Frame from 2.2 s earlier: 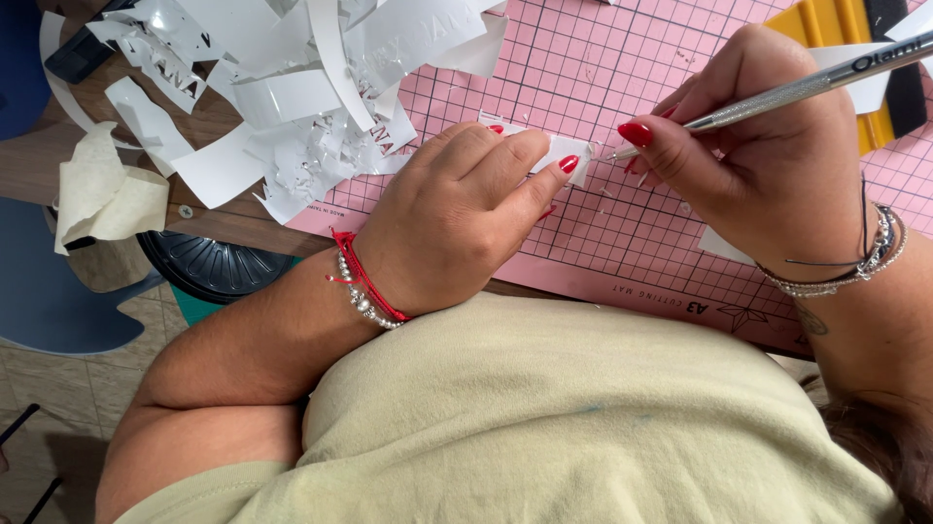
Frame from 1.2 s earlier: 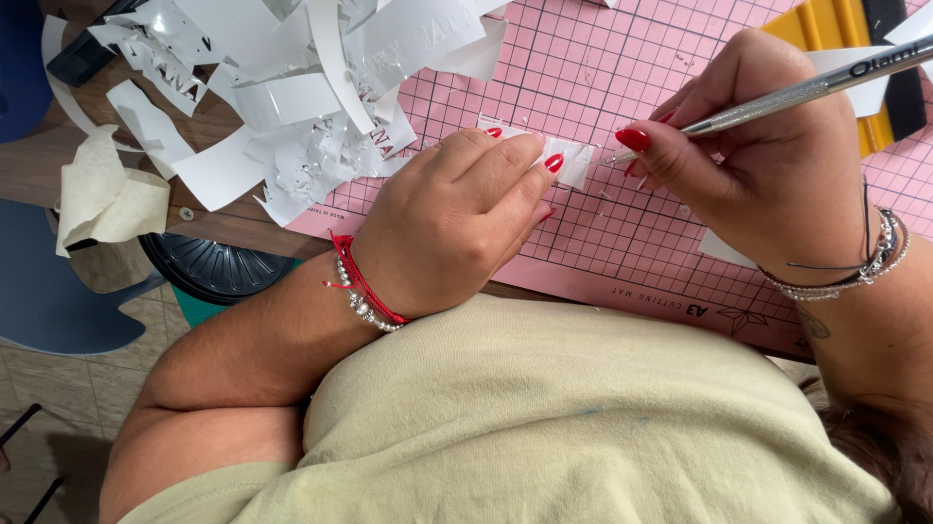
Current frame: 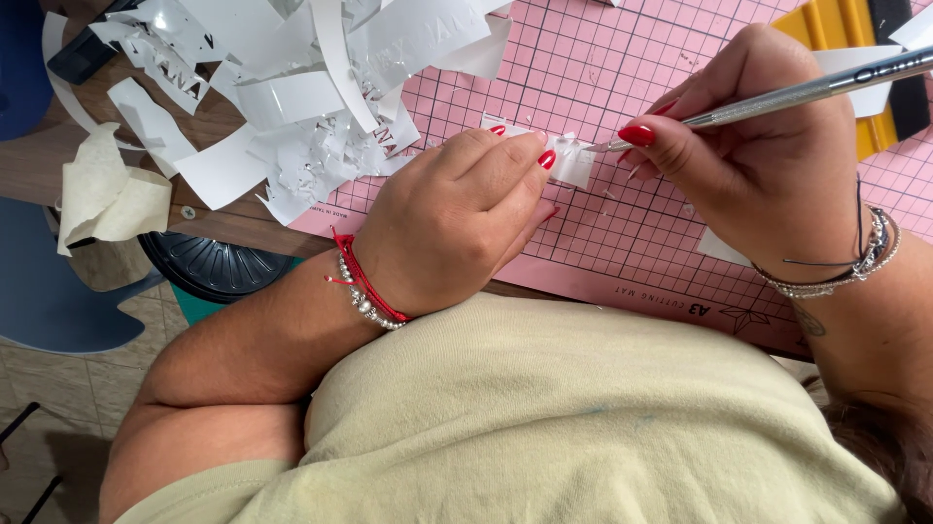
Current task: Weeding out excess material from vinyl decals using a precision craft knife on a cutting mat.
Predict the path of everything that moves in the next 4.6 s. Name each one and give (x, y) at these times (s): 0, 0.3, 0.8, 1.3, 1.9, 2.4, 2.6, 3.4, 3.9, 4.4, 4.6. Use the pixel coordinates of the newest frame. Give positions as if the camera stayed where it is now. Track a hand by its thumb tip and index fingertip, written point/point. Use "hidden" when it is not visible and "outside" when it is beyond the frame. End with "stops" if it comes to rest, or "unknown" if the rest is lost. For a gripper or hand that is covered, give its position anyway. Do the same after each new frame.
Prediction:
silver precision craft knife: (773, 102) (771, 102) (774, 99) (776, 98) (775, 98) (818, 114) (833, 109) (861, 94) (826, 84) (811, 122) (811, 120)
small white vinyl decal strip: (541, 150) (539, 150) (541, 148) (541, 149) (540, 151) (543, 159) (548, 156) (594, 148) (591, 147) (579, 149) (580, 149)
left hand: (544, 178)/(530, 183) (544, 182)/(536, 170) (545, 189)/(532, 172) (545, 193)/(519, 177) (543, 192)/(514, 182) (519, 162)/(512, 181) (531, 162)/(520, 179) (575, 145)/(573, 145) (570, 146)/(560, 159) (542, 150)/(539, 171) (544, 149)/(546, 164)
right hand: (624, 121)/(676, 125) (621, 126)/(678, 129) (621, 125)/(678, 128) (621, 125)/(679, 129) (620, 125)/(681, 130) (675, 126)/(718, 123) (684, 120)/(737, 111) (700, 91)/(748, 102) (709, 74)/(703, 100) (666, 120)/(691, 127) (679, 129)/(704, 131)

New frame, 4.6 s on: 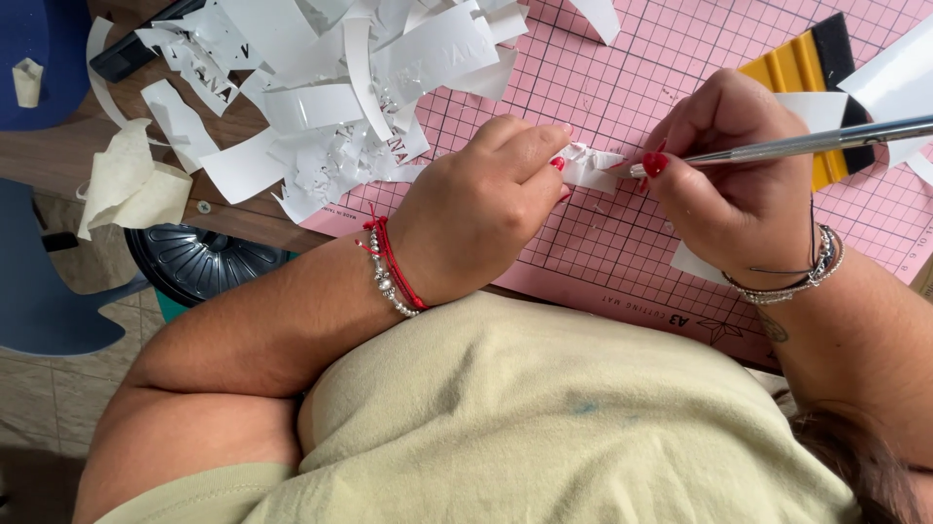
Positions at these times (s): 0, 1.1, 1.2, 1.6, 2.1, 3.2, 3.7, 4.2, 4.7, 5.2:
silver precision craft knife: (773, 148) (760, 146) (758, 146) (753, 152) stops
left hand: (542, 163)/(543, 177) (560, 164)/(567, 154) (559, 162)/(555, 160) (578, 154)/(569, 151) (569, 169)/(572, 138) (567, 167)/(556, 155) (555, 180)/(570, 157) (555, 171)/(554, 162) (551, 170)/(558, 162) (563, 168)/(551, 164)
right hand: (661, 151)/(683, 155) (642, 144)/(670, 149) (640, 145)/(664, 149) (633, 151)/(669, 152) (634, 152)/(666, 151) (633, 149)/(660, 151) (631, 150)/(661, 151) (635, 152)/(667, 148) (628, 147)/(664, 148) (620, 151)/(659, 146)

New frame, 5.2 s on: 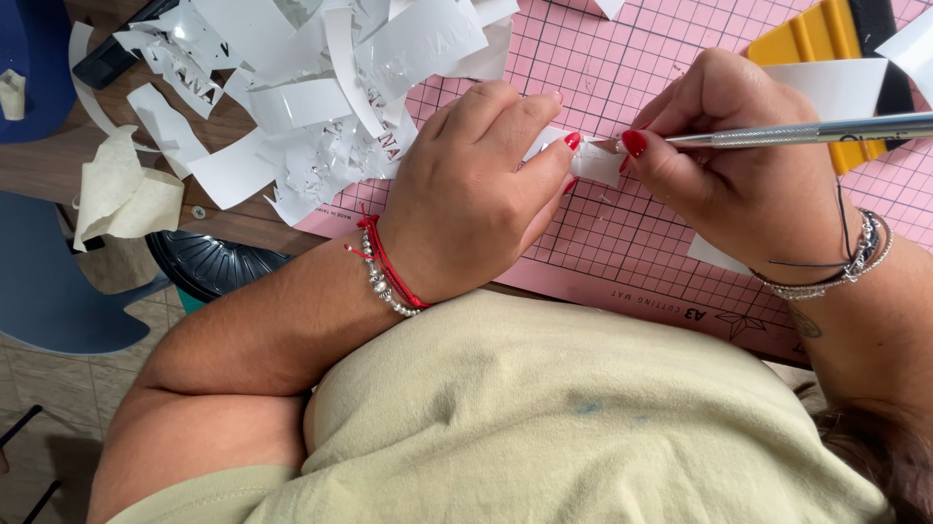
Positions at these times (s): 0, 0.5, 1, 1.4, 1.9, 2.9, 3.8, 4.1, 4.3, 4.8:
silver precision craft knife: (770, 135) (773, 135) (786, 138) (779, 149) (769, 165) (767, 155) (759, 160) stops
left hand: (564, 159)/(551, 157) (556, 159)/(550, 148) (564, 161)/(561, 143) (572, 162)/(565, 155) (549, 173)/(545, 147) (541, 167)/(559, 160) stops
right hand: (627, 138)/(670, 131) (632, 136)/(672, 135) (656, 137)/(695, 138) (662, 145)/(687, 145) (635, 153)/(656, 143) (639, 147)/(665, 144) (628, 155)/(657, 148) (631, 153)/(660, 145) stops

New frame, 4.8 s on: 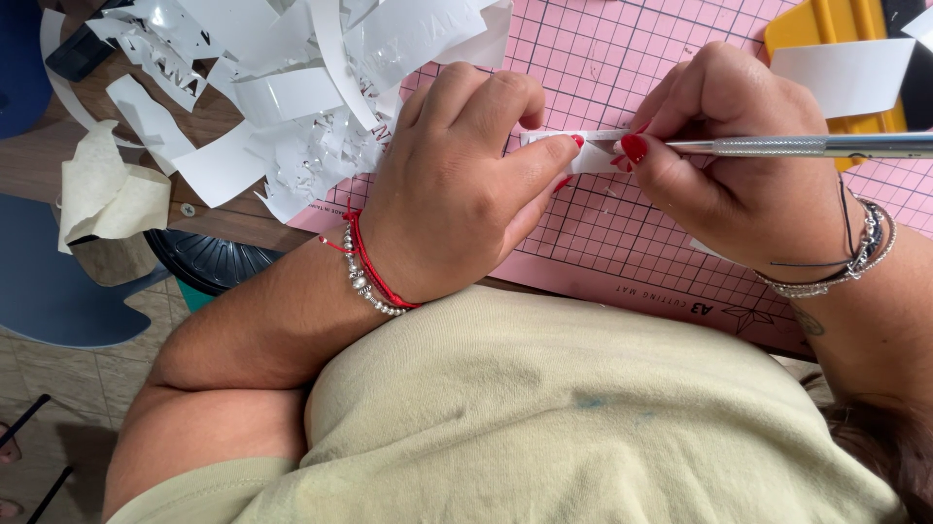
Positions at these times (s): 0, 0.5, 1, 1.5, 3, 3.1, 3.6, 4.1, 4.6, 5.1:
left hand: (552, 155)/(553, 148) (551, 161)/(551, 149) (550, 168)/(557, 148) (567, 164)/(555, 157) (558, 157)/(521, 171) (559, 159)/(524, 170) (559, 161)/(521, 171) (560, 162)/(522, 171) (560, 166)/(516, 175) (561, 156)/(539, 153)

